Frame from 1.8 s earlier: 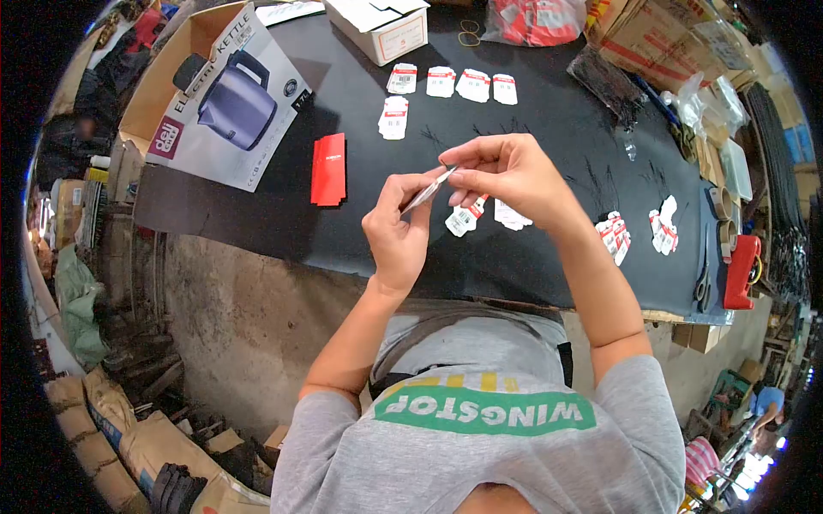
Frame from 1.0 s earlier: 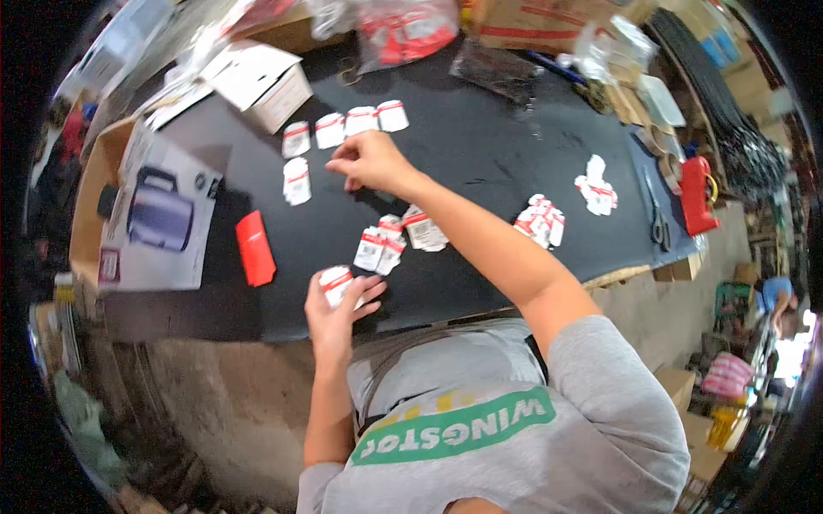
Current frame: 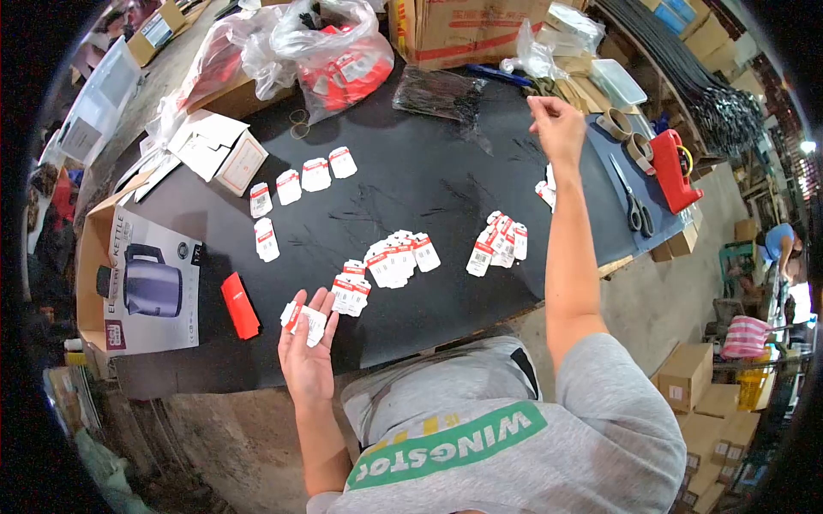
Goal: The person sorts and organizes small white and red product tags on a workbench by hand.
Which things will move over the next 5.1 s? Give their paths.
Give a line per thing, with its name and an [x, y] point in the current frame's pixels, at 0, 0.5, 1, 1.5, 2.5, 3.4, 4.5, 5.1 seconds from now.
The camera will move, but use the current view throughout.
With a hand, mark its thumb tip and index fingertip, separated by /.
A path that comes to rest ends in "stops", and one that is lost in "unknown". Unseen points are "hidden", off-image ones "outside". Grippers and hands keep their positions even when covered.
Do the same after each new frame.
stack of white and red tags: [304, 321] [304, 316] [314, 287] [306, 301] [315, 307] [324, 319] [284, 340] [308, 323]
left hand: [300, 314]/[304, 292] [303, 309]/[306, 291] [325, 289]/[316, 271] [319, 297]/[305, 293] [325, 304]/[317, 299] [321, 314]/[323, 305] [300, 331]/[296, 320] [304, 318]/[310, 299]
right hand: [529, 99]/[530, 104] [552, 80]/[550, 79] [364, 246]/[339, 222] [325, 294]/[311, 259] [328, 306]/[315, 274] [337, 307]/[328, 296] [450, 159]/[454, 155] [534, 128]/[536, 130]

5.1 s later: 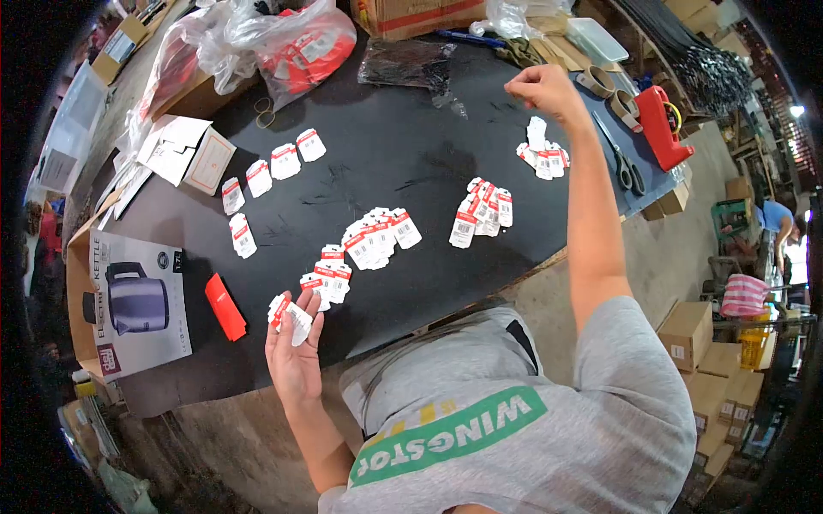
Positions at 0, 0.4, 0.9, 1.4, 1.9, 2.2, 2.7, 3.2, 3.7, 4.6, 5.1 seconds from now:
stack of white and red tags: [289, 317] [320, 306] [331, 296] [322, 302] [311, 311] [280, 317] [295, 333] [289, 327] [252, 336] [309, 314] [300, 310]
left hand: [284, 312]/[289, 291] [321, 300]/[322, 283] [341, 287]/[335, 273] [336, 293]/[326, 277] [325, 303]/[315, 289] [293, 306]/[283, 299] [298, 317]/[297, 308] [292, 311]/[293, 303] [257, 321]/[253, 310] [323, 307]/[315, 294] [314, 305]/[300, 297]
right hand: [509, 87]/[511, 90] [514, 105]/[507, 98] [343, 268]/[339, 265] [340, 264]/[338, 261] [323, 276]/[320, 275] [283, 285]/[281, 280] [297, 222]/[280, 210] [502, 179]/[506, 170] [540, 135]/[534, 122] [315, 280]/[316, 277] [311, 286]/[309, 285]

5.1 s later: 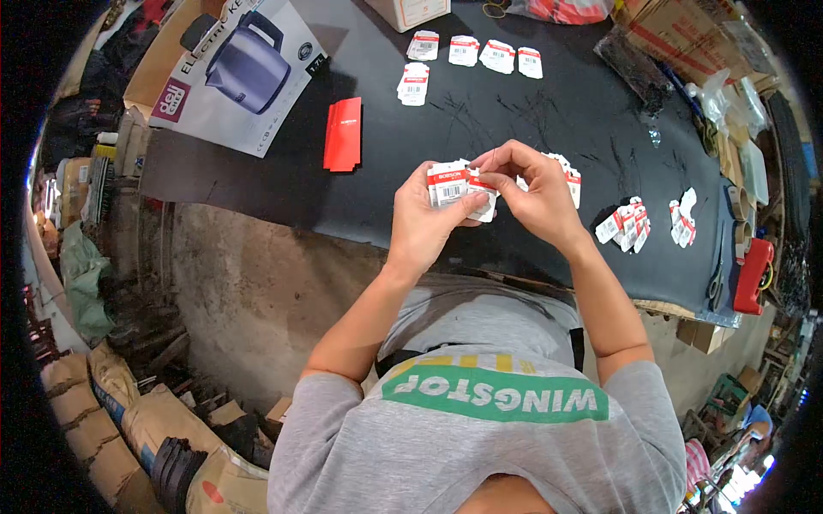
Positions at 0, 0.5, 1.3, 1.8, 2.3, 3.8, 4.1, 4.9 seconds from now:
stack of white and red tags: [459, 188] [436, 182] [408, 191] [451, 185] [446, 187] [471, 185] [468, 181] [482, 178]
left hand: [483, 193]/[465, 176] [460, 185]/[441, 174] [416, 179]/[415, 166] [452, 177]/[452, 167] [448, 179]/[449, 171] [479, 182]/[481, 172] [474, 178]/[475, 169] [499, 181]/[486, 165]
right hand: [490, 174]/[488, 172] [464, 143]/[464, 138] [646, 140]/[654, 125] [699, 166]/[698, 160] [689, 118]/[702, 126] [682, 170]/[681, 175] [672, 233]/[675, 238] [681, 173]/[682, 172]

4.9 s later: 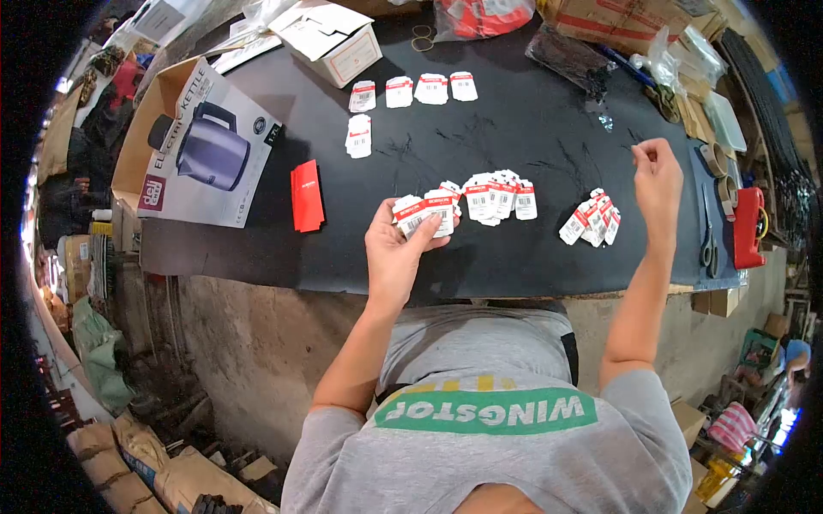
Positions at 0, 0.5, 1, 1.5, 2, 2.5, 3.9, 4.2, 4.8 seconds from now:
stack of white and red tags: [423, 215] [428, 213] [417, 235] [389, 240] [372, 238] [403, 232] [439, 215] [429, 218] [404, 225]
left hand: [438, 214]/[425, 202] [441, 215]/[426, 205] [413, 233]/[416, 221] [406, 236]/[397, 227] [366, 228]/[370, 209] [407, 226]/[411, 212] [452, 220]/[441, 206] [441, 221]/[430, 210] [412, 225]/[403, 217]
right hand: [633, 151]/[635, 150] [460, 210]/[460, 163] [439, 213]/[433, 211] [383, 132]/[390, 141] [602, 109]/[602, 103] [619, 121]/[623, 122] [530, 194]/[527, 164] [465, 214]/[460, 178] [432, 218]/[423, 201]

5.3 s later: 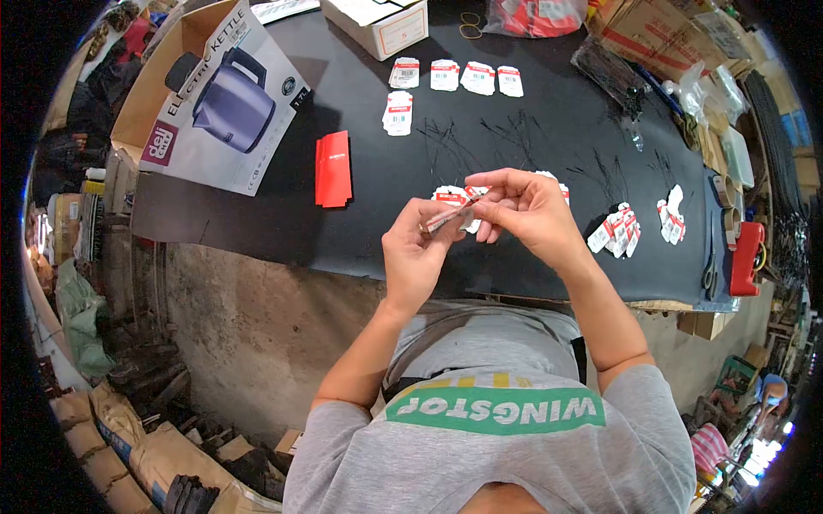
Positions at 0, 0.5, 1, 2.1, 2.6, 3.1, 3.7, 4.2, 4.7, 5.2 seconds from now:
stack of white and red tags: [450, 215] [435, 214] [403, 230] [469, 206] [496, 215] [484, 217] [482, 221] [463, 209] hidden hidden
left hand: [457, 219]/[451, 208] [444, 219]/[435, 207] [416, 223]/[409, 215] [472, 203]/[469, 190] [497, 222]/[501, 211] [486, 219]/[477, 204] [483, 224]/[478, 211] [468, 212]/[464, 202] [419, 166]/[399, 158] [412, 112]/[382, 113]
right hand: [478, 207]/[468, 188] [447, 149]/[446, 157] [515, 104]/[520, 95] [669, 230]/[670, 234] [635, 191]/[640, 191] [623, 196]/[620, 188] [507, 209]/[505, 191] [482, 162]/[481, 167] [451, 107]/[453, 109] [645, 147]/[646, 142]

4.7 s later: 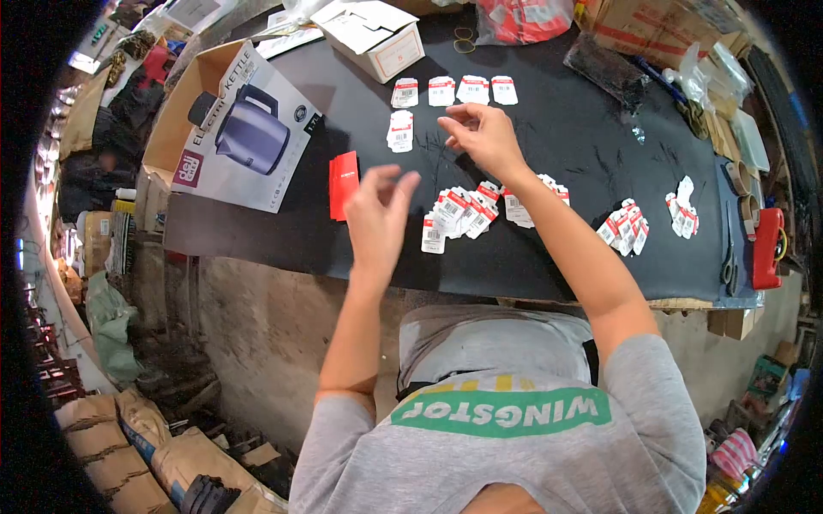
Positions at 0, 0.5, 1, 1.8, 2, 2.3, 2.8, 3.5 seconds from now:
stack of white and red tags: [400, 131] [400, 130] [386, 127] [439, 136] [462, 144] [492, 168] [530, 193] [536, 197]
left hand: [414, 179]/[397, 173] [413, 129]/[387, 132] [397, 119]/[390, 116] [435, 129]/[448, 119] [461, 139]/[471, 127] [493, 164]/[501, 150] [532, 194]/[540, 180] [549, 197]/[541, 186]
right hand: [443, 122]/[447, 123] [639, 138]/[641, 133] [654, 109]/[655, 104] [692, 229]/[690, 224] [676, 257]/[681, 251] [679, 233]/[683, 230] [653, 209]/[656, 215] [572, 205]/[577, 206]

